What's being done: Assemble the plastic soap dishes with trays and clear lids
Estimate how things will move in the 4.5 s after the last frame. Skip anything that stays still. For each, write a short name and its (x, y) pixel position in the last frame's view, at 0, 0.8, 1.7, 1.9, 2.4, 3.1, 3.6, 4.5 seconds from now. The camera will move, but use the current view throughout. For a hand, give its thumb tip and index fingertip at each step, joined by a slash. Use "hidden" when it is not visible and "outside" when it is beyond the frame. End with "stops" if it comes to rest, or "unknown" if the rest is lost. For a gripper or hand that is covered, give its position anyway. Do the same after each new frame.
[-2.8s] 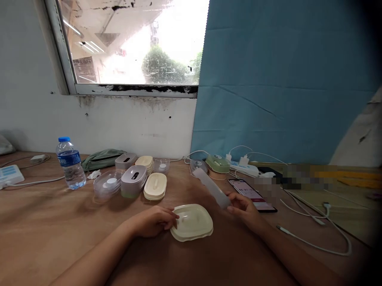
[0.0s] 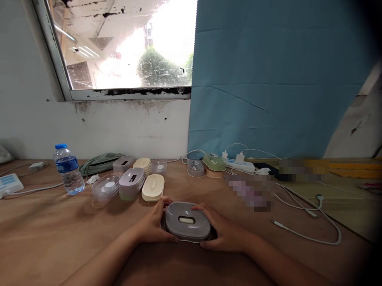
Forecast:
cream soap dish tray: (187, 222) (188, 237) (188, 237) (188, 237) (188, 237) (186, 225) (186, 225) (190, 223)
left hand: (176, 244)/(173, 206) (176, 239)/(172, 204) (173, 243)/(173, 205) (172, 243)/(173, 205) (174, 248)/(183, 214) (176, 251)/(185, 214) (170, 202)/(174, 190) (159, 169)/(162, 164)
right hand: (206, 249)/(193, 210) (206, 245)/(195, 211) (205, 249)/(193, 213) (205, 250)/(193, 214) (204, 252)/(192, 215) (207, 263)/(190, 218) (204, 254)/(190, 219) (210, 254)/(194, 217)

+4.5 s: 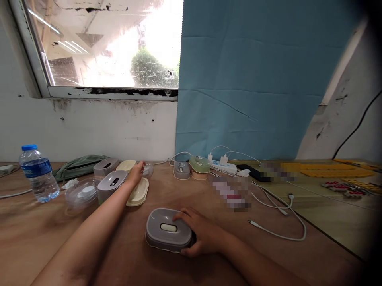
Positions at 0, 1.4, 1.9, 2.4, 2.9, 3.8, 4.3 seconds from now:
clear lid with round sticker: (146, 169) (161, 194) (160, 200) (164, 207) (163, 217) (165, 214) (166, 208)
left hand: (143, 172)/(146, 166) (150, 219)/(140, 210) (158, 229)/(144, 213) (155, 228)/(149, 212) (149, 207)/(152, 201) (150, 210)/(153, 203) (152, 214)/(152, 204)
right hand: (187, 259)/(173, 221) (177, 231)/(177, 212) (179, 224)/(184, 212) (190, 208)/(193, 198) (185, 211)/(189, 205) (184, 216)/(183, 201) (188, 213)/(189, 196)

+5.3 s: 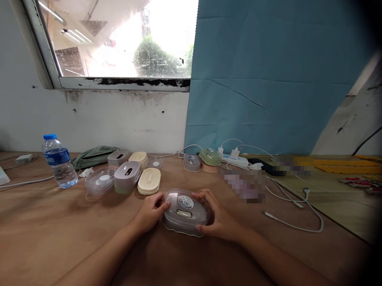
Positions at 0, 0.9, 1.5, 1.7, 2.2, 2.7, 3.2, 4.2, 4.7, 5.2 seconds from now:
cream soap dish tray: (184, 214) (184, 215) (185, 215) (185, 215) (185, 205) hidden hidden hidden hidden hidden
mauve slotted soap dish: (185, 217) (185, 218) (185, 217) (185, 217) (186, 206) (190, 156) (191, 156) stops
clear lid with round sticker: (186, 207) (185, 210) (185, 210) (185, 210) (187, 200) (191, 153) (192, 153) stops
cream soap dish tray: (149, 180) (149, 180) (149, 180) (149, 180) (149, 180) (149, 180) (149, 180) (148, 178) (149, 177) (163, 181)
clear lid with round sticker: (156, 163) (156, 163) (156, 163) (156, 163) (156, 163) (156, 163) (156, 163) (156, 163) (156, 163) (180, 156)
left hand: (172, 201)/(163, 208) (172, 205)/(162, 213) (170, 208)/(162, 212) (171, 208)/(163, 213) (159, 188)/(157, 200) (153, 184)/(154, 192) (154, 184)/(156, 191) (150, 192)/(154, 186) (152, 189)/(154, 187) (161, 195)/(165, 197)
right hand: (198, 228)/(194, 198) (201, 238)/(192, 202) (202, 239)/(192, 202) (201, 239)/(192, 201) (200, 223)/(196, 193) (187, 164)/(197, 153) (188, 162)/(198, 153) (162, 171)/(156, 164) (158, 167)/(158, 166) (187, 167)/(185, 166)

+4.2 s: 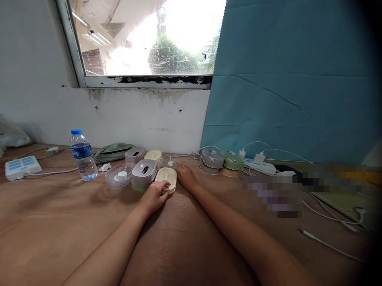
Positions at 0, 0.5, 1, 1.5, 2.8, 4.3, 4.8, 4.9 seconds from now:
cream soap dish tray: (166, 178) (168, 177) (184, 183) (201, 209) (209, 218) stops
mauve slotted soap dish: (144, 170) (144, 170) (144, 170) (144, 170) (192, 185) (208, 223) stops
clear lid with round sticker: (171, 163) (173, 163) (200, 157) (226, 184) (234, 190) (212, 197) (201, 210) (203, 203)
left hand: (168, 193)/(172, 187) (170, 190)/(173, 188) (181, 197)/(185, 200) (180, 218)/(188, 217) (185, 201)/(185, 190) (196, 205)/(188, 184) (183, 188)/(181, 181) (185, 191)/(183, 180)
right hand: (179, 172)/(172, 164) (174, 167)/(174, 166) (208, 169)/(206, 168) (242, 192)/(245, 193) (237, 200)/(233, 199) (238, 193)/(231, 195) (228, 219)/(218, 211) (229, 209)/(218, 199)

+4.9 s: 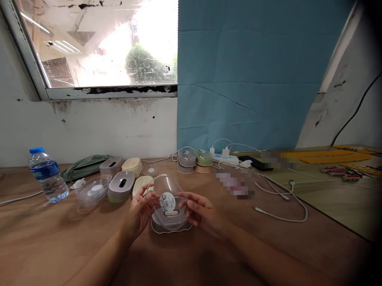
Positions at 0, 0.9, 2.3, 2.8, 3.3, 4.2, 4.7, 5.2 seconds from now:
cream soap dish tray: (171, 214) (171, 214) (172, 218) (170, 220) (169, 221) hidden hidden hidden
mauve slotted soap dish: (171, 218) (171, 218) (172, 221) (171, 223) (170, 223) (173, 190) (168, 168) (168, 167)
clear lid with round sticker: (168, 201) (170, 208) (172, 213) (171, 215) (170, 216) (174, 185) (168, 165) (168, 162)
left hand: (152, 193)/(152, 183) (163, 209)/(150, 210) (171, 232)/(165, 207) (170, 235)/(165, 207) (165, 240)/(162, 209) (150, 199)/(152, 195) (145, 198)/(150, 193) (150, 203)/(152, 196)
right hand: (188, 202)/(182, 195) (184, 224)/(179, 194) (192, 231)/(186, 203) (191, 233)/(183, 204) (188, 238)/(179, 208) (172, 199)/(175, 186) (165, 175)/(164, 167) (152, 177)/(151, 173)

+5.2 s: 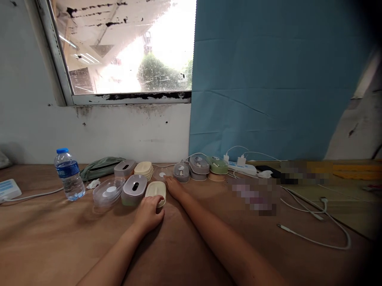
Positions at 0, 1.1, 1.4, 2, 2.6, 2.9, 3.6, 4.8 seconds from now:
cream soap dish tray: (156, 192) (184, 218) (184, 218) (184, 218) (184, 218) (184, 218) (187, 225) (188, 223)
mauve slotted soap dish: (134, 188) (136, 184) (135, 185) (181, 203) (183, 214) (184, 218) (185, 226) (189, 225)
clear lid with round sticker: (162, 175) (207, 198) (208, 199) (210, 198) (210, 198) (210, 198) (210, 198) (192, 217)
left hand: (163, 209)/(165, 202) (145, 195)/(148, 187) (139, 194)/(142, 186) (169, 214)/(166, 206) (167, 224)/(169, 215) (178, 237)/(177, 205) (178, 247)/(178, 210) (187, 241)/(178, 195)
right hand: (164, 182)/(163, 177) (228, 207)/(224, 205) (227, 208)/(220, 202) (210, 227)/(201, 220) (205, 240)/(195, 215) (204, 241)/(196, 226) (208, 224)/(201, 213) (213, 200)/(202, 197)

